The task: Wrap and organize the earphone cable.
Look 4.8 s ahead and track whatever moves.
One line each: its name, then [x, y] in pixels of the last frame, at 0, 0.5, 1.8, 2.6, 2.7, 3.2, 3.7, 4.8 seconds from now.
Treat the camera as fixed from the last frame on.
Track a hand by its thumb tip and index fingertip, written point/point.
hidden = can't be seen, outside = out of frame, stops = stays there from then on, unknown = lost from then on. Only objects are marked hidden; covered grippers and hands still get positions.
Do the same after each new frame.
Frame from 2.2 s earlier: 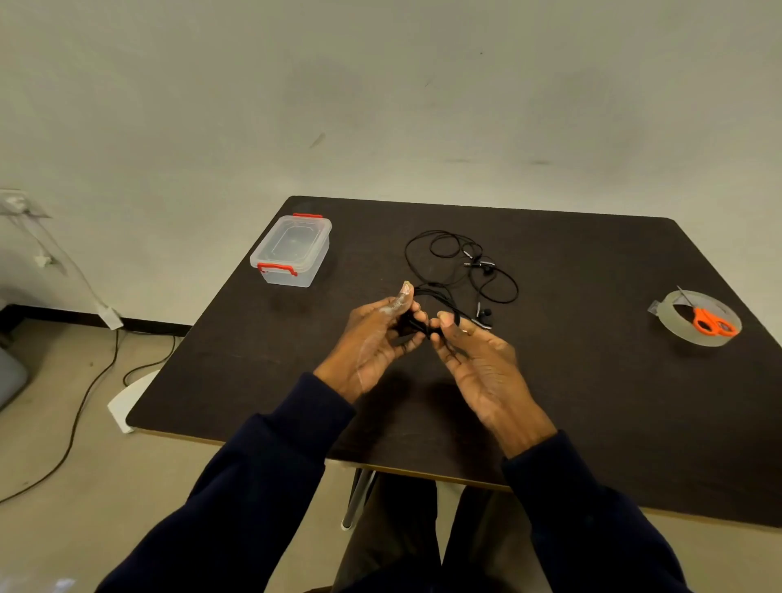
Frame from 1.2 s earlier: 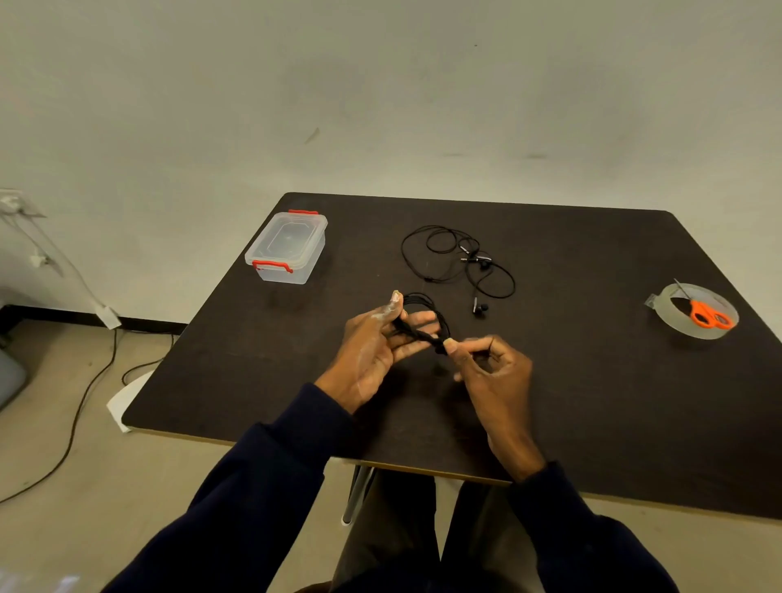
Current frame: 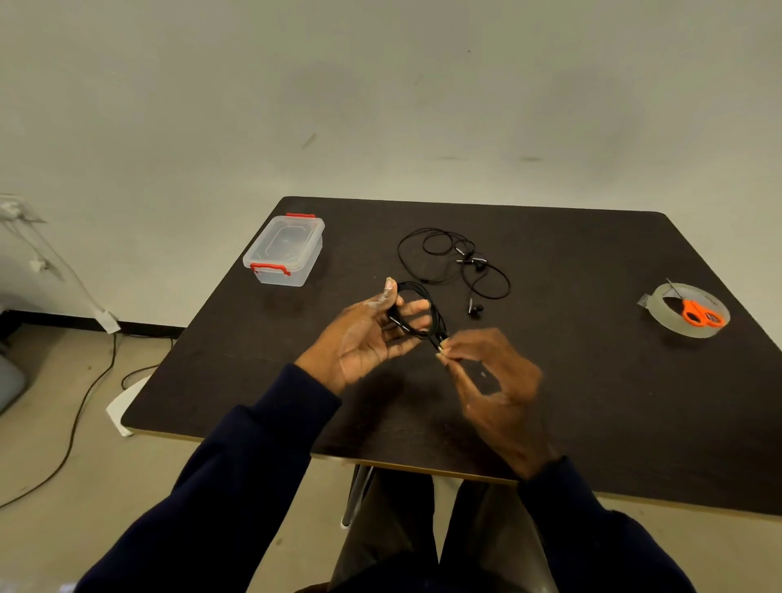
coiled black earphones: [417, 313] [420, 316] [428, 348] [419, 342] [421, 342] [427, 344] [429, 346] [428, 338]
left hand: [399, 283]/[404, 301] [400, 280]/[410, 300] [412, 322]/[422, 337] [404, 318]/[413, 330] [403, 318]/[412, 330] [409, 319]/[419, 333] [417, 321]/[428, 334] [408, 313]/[421, 329]
right hand: [450, 358]/[452, 346] [450, 382]/[443, 361] [423, 376]/[435, 373] [450, 353]/[446, 345] [454, 357]/[446, 346] [453, 356]/[450, 343] [456, 342]/[436, 347] [449, 338]/[442, 316]

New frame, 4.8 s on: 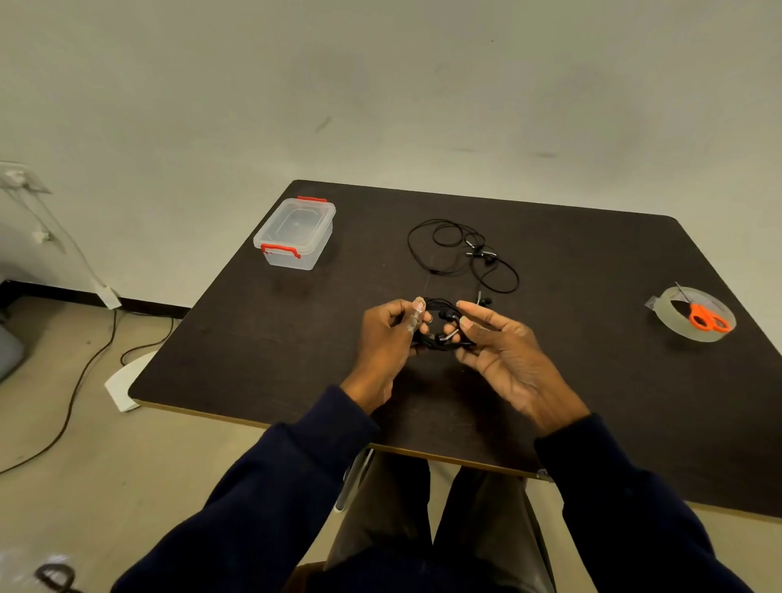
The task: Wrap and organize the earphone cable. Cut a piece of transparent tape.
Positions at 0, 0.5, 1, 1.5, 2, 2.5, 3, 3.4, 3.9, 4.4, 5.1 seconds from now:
coiled black earphones: [439, 326] [443, 330] [442, 336] [434, 341] [436, 351] [440, 368] [441, 370] [440, 370] [446, 376] stops
roll of transparent tape: [695, 314] [695, 314] [695, 314] [695, 314] [695, 314] [695, 314] [695, 314] [695, 314] [695, 314] [695, 314] [675, 302]
orange-handled scissors: [701, 314] [701, 314] [701, 314] [701, 314] [701, 314] [701, 314] [701, 314] [701, 314] [701, 314] [701, 314] [621, 314]
left hand: [420, 301]/[432, 317] [429, 306]/[443, 314] [427, 311]/[438, 326] [428, 310]/[436, 325] [420, 336]/[423, 333] [427, 350]/[427, 345] [433, 377]/[433, 343] [433, 382]/[434, 337] [423, 344]/[428, 325] [503, 313]/[509, 313] [547, 302]/[548, 304]
right hand: [460, 327]/[453, 306] [447, 329]/[441, 318] [454, 357]/[448, 346] [459, 363]/[437, 359] [469, 350]/[453, 339] [466, 356]/[456, 350] [466, 366]/[456, 351] [464, 376]/[458, 351] [480, 358]/[476, 339] [568, 326]/[560, 312] [665, 328]/[662, 313]

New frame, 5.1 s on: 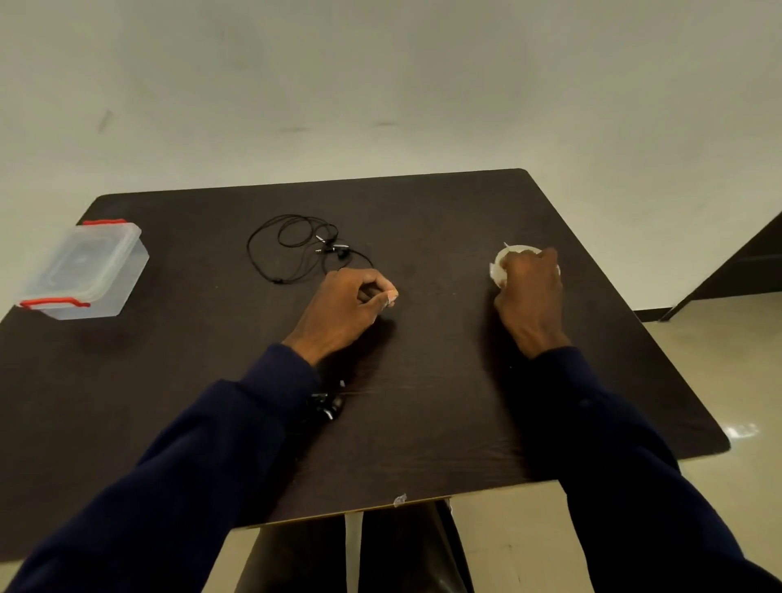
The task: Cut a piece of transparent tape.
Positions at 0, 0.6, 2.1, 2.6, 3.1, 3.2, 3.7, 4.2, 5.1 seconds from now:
roll of transparent tape: [519, 265] [371, 314] [343, 323] [316, 330] [317, 332] [317, 332] [318, 331] [302, 332] [304, 338]
orange-handled scissors: [460, 297] [368, 322] [383, 350] [383, 350] [383, 350] [383, 350] [355, 368] [352, 368] [306, 336]
left hand: [392, 296]/[395, 297] [333, 348]/[330, 317] [309, 342]/[307, 342] [268, 365]/[262, 360] [265, 356]/[251, 345] [263, 355]/[261, 335] [284, 351]/[283, 343] [270, 318]/[267, 312] [282, 300]/[276, 302]
right hand: [516, 294]/[512, 278] [363, 342]/[363, 315] [349, 359]/[350, 340] [318, 349]/[325, 348] [340, 361]/[339, 323] [358, 347]/[355, 317] [382, 368]/[395, 334] [389, 358]/[386, 346] [328, 330]/[333, 314]

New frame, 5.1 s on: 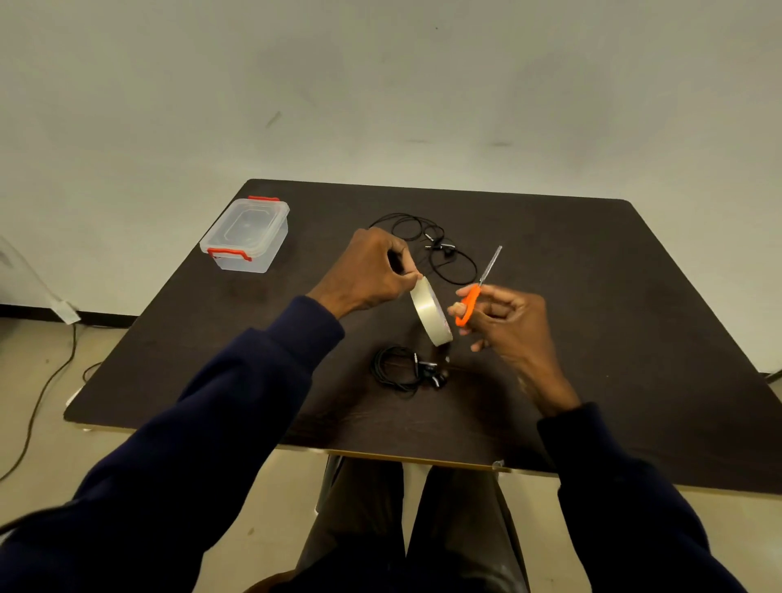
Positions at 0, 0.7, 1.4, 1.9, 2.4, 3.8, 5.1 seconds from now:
roll of transparent tape: [430, 311] [425, 308] [426, 306] [429, 307] [417, 304] stops
orange-handled scissors: [475, 292] [434, 298] [438, 282] [430, 271] [439, 274] [460, 263] [455, 268]
left hand: [413, 277]/[410, 278] [410, 279]/[403, 280] [397, 271]/[397, 272] [399, 261]/[395, 259] [421, 234]/[421, 238] [434, 237]/[433, 236] [433, 237]/[434, 236]
right hand: [456, 306]/[460, 294] [424, 317]/[433, 298] [432, 301]/[437, 290] [424, 291]/[428, 283] [426, 294]/[431, 286] [455, 282]/[474, 281] [457, 285]/[452, 278]

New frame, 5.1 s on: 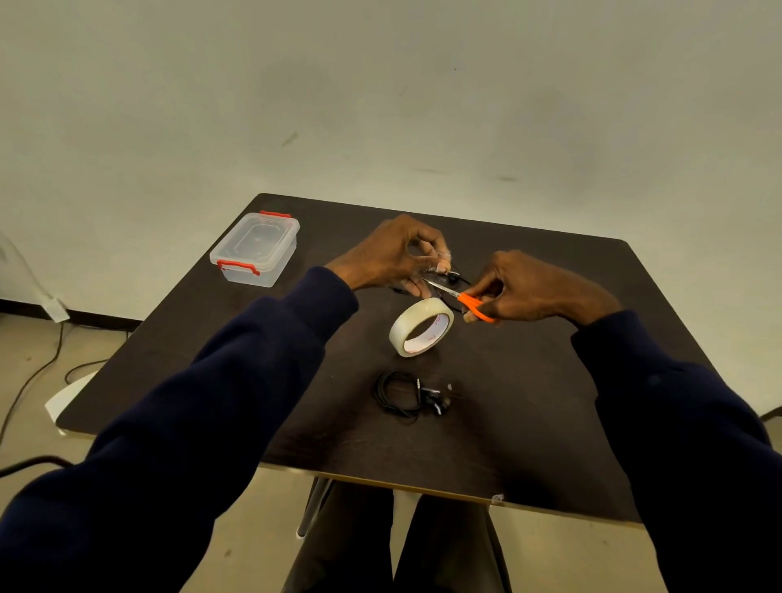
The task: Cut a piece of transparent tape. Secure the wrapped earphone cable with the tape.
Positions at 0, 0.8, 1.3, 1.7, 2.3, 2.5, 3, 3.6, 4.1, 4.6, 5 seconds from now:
roll of transparent tape: [422, 326] [423, 326] [424, 327] [423, 329] [421, 322] [420, 322] [420, 325] [427, 325] [459, 299] [538, 307] [587, 329]
orange-handled scissors: [466, 300] [496, 334] stops
cut piece of transparent tape: hidden [442, 262] [438, 260] [437, 260] [397, 271] [382, 264] [369, 267] [372, 271] [410, 282] [444, 308] [418, 319]
left hand: [444, 267]/[445, 265] [439, 272]/[443, 259] [428, 303]/[438, 258] [433, 301]/[434, 254] [420, 317]/[400, 269] [412, 298]/[385, 261] [415, 300]/[377, 264] [416, 303]/[378, 268] [422, 295]/[409, 283] [434, 306]/[444, 311] [414, 314]/[418, 321]
right hand: [465, 315]/[459, 308] [496, 353]/[514, 329] [511, 341]/[510, 338] [428, 299]/[441, 292] [421, 294]/[423, 295] [423, 292]/[424, 294] [433, 298]/[431, 299] [439, 307]/[430, 310] [460, 313]/[465, 294] [531, 330]/[528, 312] [570, 345]/[580, 323]

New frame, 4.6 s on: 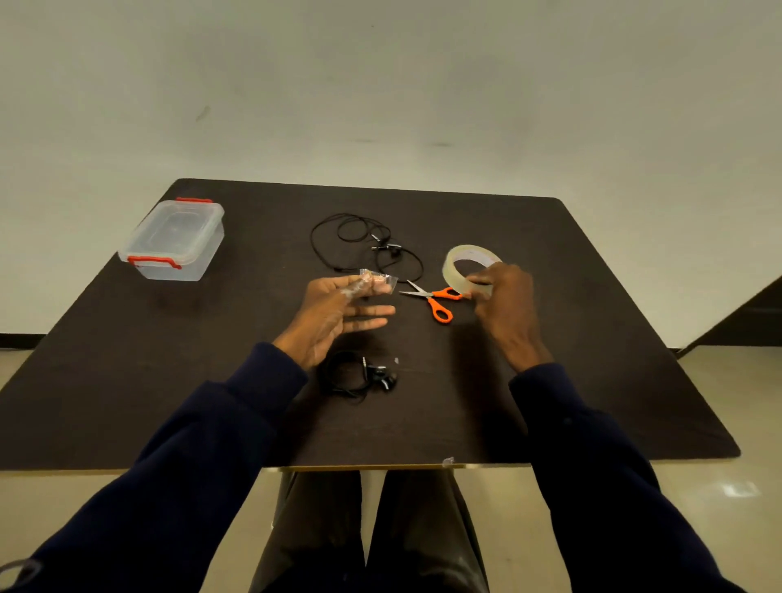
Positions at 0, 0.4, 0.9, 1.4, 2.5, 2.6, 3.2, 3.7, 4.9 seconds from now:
roll of transparent tape: [473, 270] [522, 287] [515, 293] stops
cut piece of transparent tape: [381, 282] [356, 296] [329, 328] [326, 350] [343, 330] [337, 334] [332, 336] [332, 340] [342, 347]
left hand: [369, 281]/[382, 285] [349, 291]/[356, 298] [319, 319]/[329, 323] [301, 337]/[311, 336] [337, 354]/[327, 342] [328, 356]/[326, 343] [324, 332]/[330, 339] [324, 344]/[330, 343] [334, 353]/[341, 356]
right hand: [471, 295]/[467, 277] [509, 304]/[517, 282] [344, 314]/[342, 308] [341, 349]/[334, 344] [353, 336]/[352, 335] [348, 338]/[348, 338] [341, 340]/[342, 341] [338, 349]/[343, 345] [350, 354]/[341, 322]

